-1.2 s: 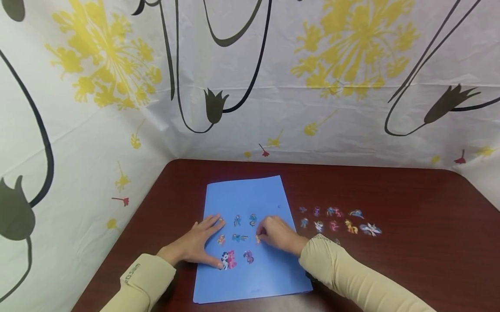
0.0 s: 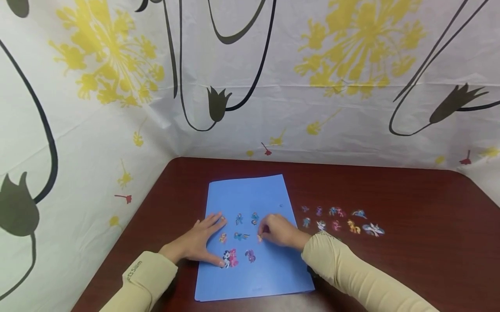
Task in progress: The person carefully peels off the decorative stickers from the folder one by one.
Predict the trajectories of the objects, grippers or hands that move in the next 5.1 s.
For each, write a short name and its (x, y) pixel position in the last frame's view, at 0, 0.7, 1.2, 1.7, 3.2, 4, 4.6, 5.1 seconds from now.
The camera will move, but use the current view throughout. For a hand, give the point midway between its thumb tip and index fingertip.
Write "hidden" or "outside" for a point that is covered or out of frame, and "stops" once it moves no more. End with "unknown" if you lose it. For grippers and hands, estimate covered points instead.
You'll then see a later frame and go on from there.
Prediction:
small peach pony sticker: (259, 238) (260, 238) (259, 237) (261, 239) (264, 234) (330, 236) (356, 243) (355, 245)
right hand: (265, 236) (264, 235) (265, 233) (266, 235) (270, 231) (335, 230) (361, 237) (362, 240)

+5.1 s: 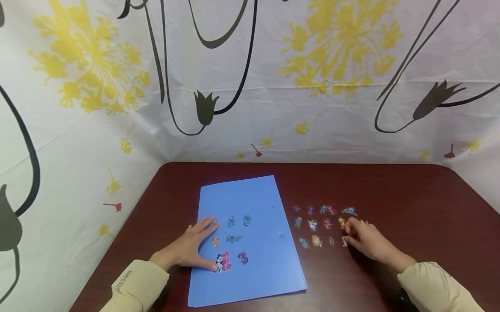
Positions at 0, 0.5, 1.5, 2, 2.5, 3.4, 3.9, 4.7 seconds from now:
right hand: (351, 236) (353, 237) (260, 220) (254, 216) stops

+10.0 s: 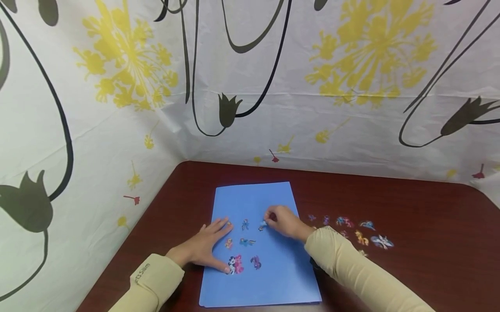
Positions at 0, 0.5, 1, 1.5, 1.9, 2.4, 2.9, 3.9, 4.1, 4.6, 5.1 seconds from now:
blue pony sticker with rainbow tail: (263, 225) (264, 226) (292, 227) (354, 237) (381, 250) (382, 256) stops
right hand: (270, 222) (274, 220) (302, 224) (364, 234) (390, 247) (390, 253) (394, 255) (298, 240) (277, 249) (262, 255) (262, 258)

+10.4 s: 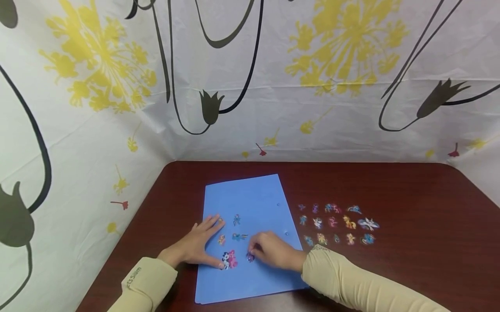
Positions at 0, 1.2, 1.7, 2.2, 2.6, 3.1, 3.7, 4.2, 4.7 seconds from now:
purple pony sticker: (250, 256) (324, 244) (384, 239) stops
right hand: (254, 253) (332, 240) (389, 232) (392, 235) (392, 237) (393, 237) (357, 219) (302, 211) (266, 209)

